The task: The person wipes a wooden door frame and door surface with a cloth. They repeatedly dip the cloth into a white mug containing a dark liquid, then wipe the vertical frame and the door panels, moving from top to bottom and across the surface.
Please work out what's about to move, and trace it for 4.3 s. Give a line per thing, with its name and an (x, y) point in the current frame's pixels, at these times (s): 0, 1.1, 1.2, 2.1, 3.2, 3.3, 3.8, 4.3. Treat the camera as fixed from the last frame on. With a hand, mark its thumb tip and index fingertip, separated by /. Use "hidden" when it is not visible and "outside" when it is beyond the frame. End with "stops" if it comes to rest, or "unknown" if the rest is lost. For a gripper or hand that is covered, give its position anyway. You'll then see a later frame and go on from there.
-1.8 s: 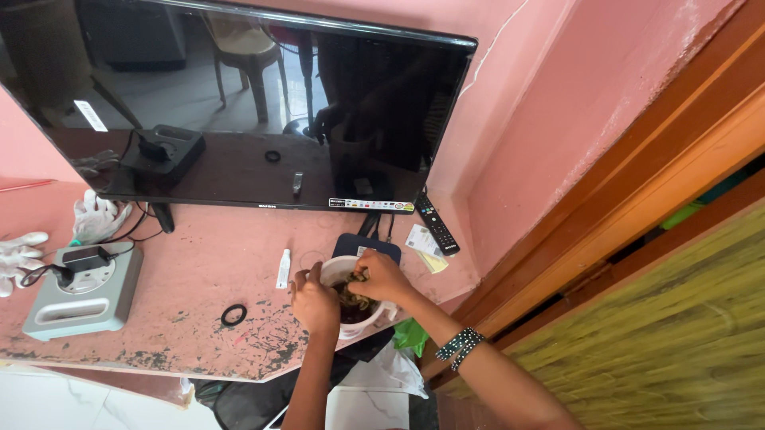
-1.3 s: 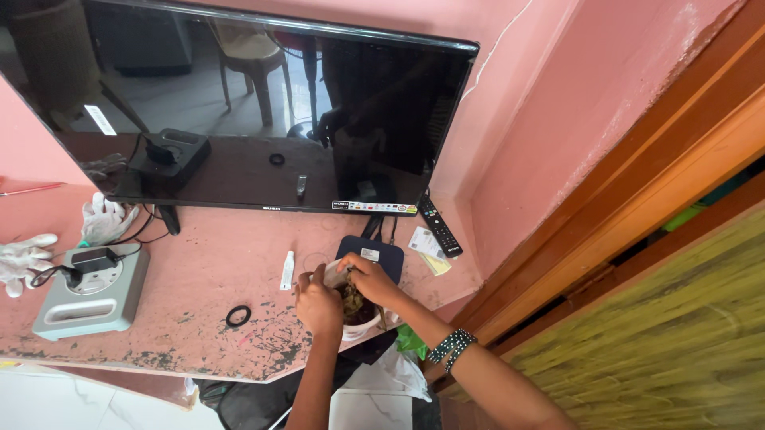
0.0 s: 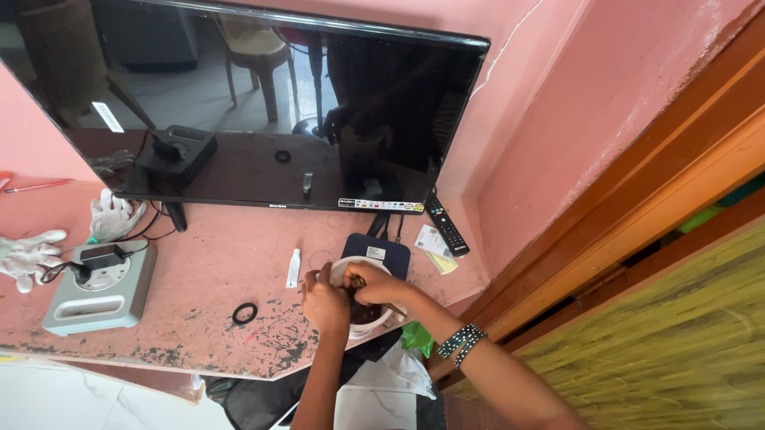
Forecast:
right hand: (363, 299)/(349, 284) (344, 258)/(353, 285) (341, 261)/(351, 288) (365, 273)/(361, 261) (344, 274)/(335, 268) (343, 276)/(334, 271) (338, 278)/(335, 273) (359, 288)/(365, 264)

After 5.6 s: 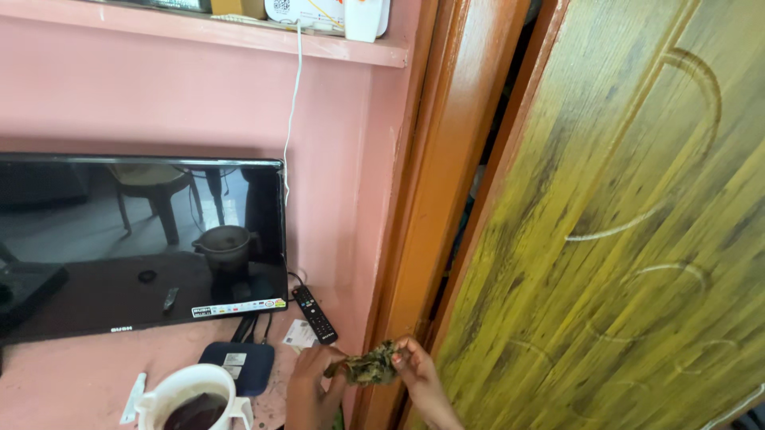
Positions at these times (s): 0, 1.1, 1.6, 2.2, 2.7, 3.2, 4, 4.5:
olive and black patterned cloth: (372, 365) (418, 370) (433, 239) outside outside outside outside (462, 132)
left hand: (340, 370)/(343, 362) (399, 376)/(401, 373) (431, 234)/(425, 220) (506, 39)/outside (476, 47)/(498, 6) outside outside (450, 169)/(461, 136)
right hand: (393, 349)/(400, 356) (425, 330)/(419, 331) (544, 92)/(544, 73) (565, 10)/outside (573, 9)/outside (576, 16)/outside (579, 17)/outside (575, 22)/outside

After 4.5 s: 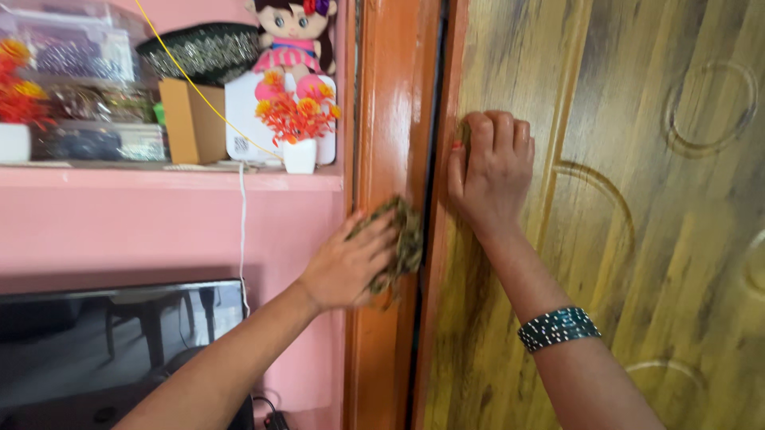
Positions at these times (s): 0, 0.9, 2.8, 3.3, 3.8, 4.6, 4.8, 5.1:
olive and black patterned cloth: (394, 242) (397, 292) (454, 369) (452, 376) outside (437, 295) (458, 274) (456, 249)
left hand: (387, 280)/(394, 246) (394, 328)/(398, 286) (451, 417)/(441, 390) (460, 414)/(446, 385) outside (449, 316)/(460, 325) (499, 301)/(429, 290) (449, 145)/(400, 159)
right hand: (460, 147)/(469, 120) (475, 152)/(477, 129) unknown

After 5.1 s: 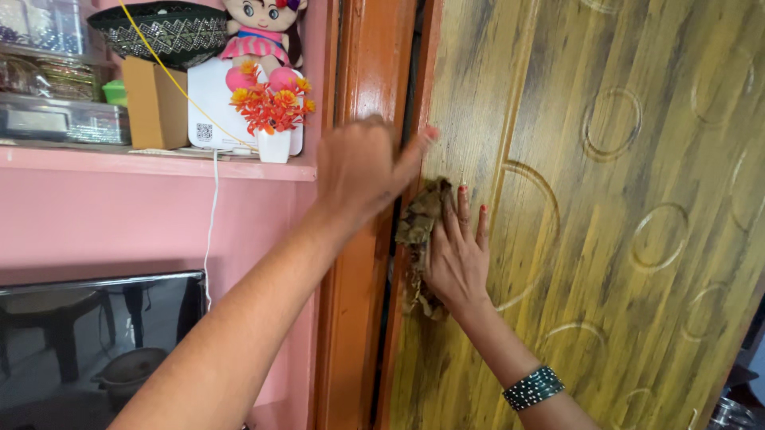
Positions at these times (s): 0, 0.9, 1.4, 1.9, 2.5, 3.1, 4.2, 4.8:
olive and black patterned cloth: (424, 233) (406, 111) (554, 81) (427, 137) (619, 144) (446, 65) outside outside
left hand: (432, 142)/(385, 152) (400, 140)/(379, 89) (402, 140)/(380, 92) (389, 140)/(379, 92) (398, 143)/(378, 95) (394, 143)/(379, 96) (454, 122)/(433, 92) (539, 139)/(540, 86)
right hand: (424, 236)/(441, 200) (412, 118)/(409, 71) (555, 77)/(569, 47) (433, 140)/(443, 97) (609, 140)/(635, 118) (448, 73)/(461, 30) outside outside

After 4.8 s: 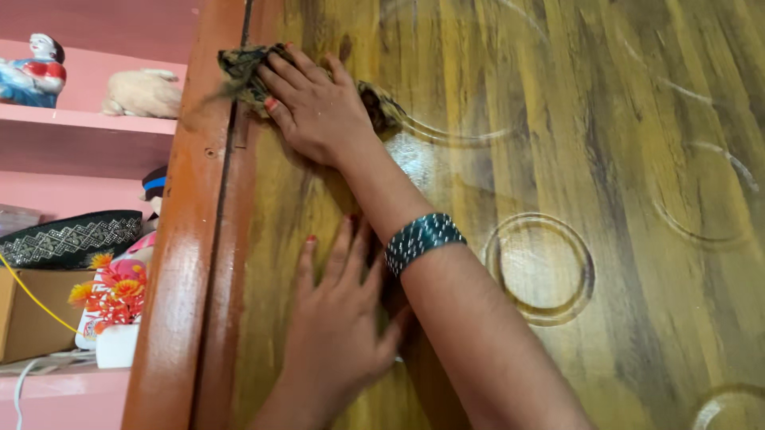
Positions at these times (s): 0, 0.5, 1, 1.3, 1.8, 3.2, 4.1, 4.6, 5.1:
olive and black patterned cloth: (281, 84) (463, 11) (440, 5) (628, 24) (443, 138) (722, 95) (610, 61) outside (599, 146)
left hand: (411, 305)/(387, 234) (419, 305)/(397, 230) (413, 307)/(388, 229) (415, 310)/(392, 232) (448, 306)/(423, 236) (492, 334)/(482, 262) (483, 332)/(465, 269) (485, 332)/(466, 272) (489, 340)/(466, 270)
right hand: (278, 103)/(274, 68) (427, 30)/(448, 15) (448, 23)/(438, 7) (590, 41)/(611, 19) (463, 162)/(454, 126) (670, 108)/(675, 83) (626, 65)/(625, 34) outside (574, 175)/(590, 145)

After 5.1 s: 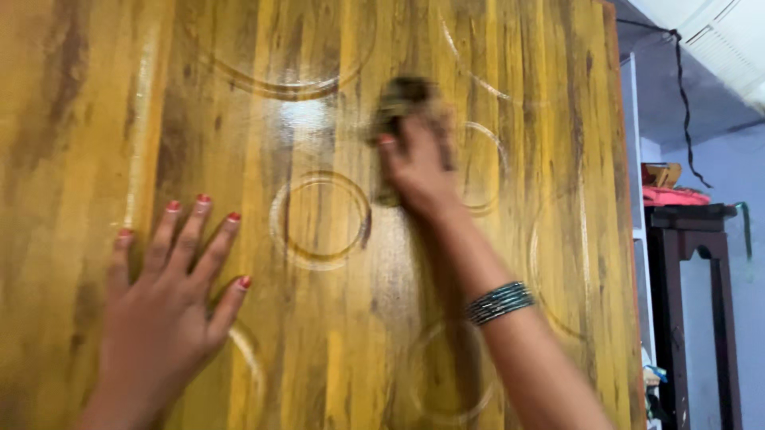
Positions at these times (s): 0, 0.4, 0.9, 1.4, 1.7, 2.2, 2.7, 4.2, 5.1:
olive and black patterned cloth: (406, 117) (222, 167) (546, 205) (261, 216) (353, 220) (588, 212) (345, 193) (615, 207) (294, 340)
left hand: (243, 281)/(230, 217) (232, 285)/(211, 215) (231, 286)/(212, 217) (233, 284)/(213, 226) (239, 282)/(217, 217) (235, 285)/(214, 220) (223, 284)/(208, 219) (227, 284)/(209, 223) (213, 288)/(200, 225)
right hand: (381, 141)/(404, 114) (246, 195)/(250, 157) (531, 214)/(547, 191) (266, 262)/(286, 201) (372, 246)/(370, 206) (571, 233)/(589, 211) (335, 226)/(340, 198) (592, 219)/(613, 205) (287, 369)/(307, 310)

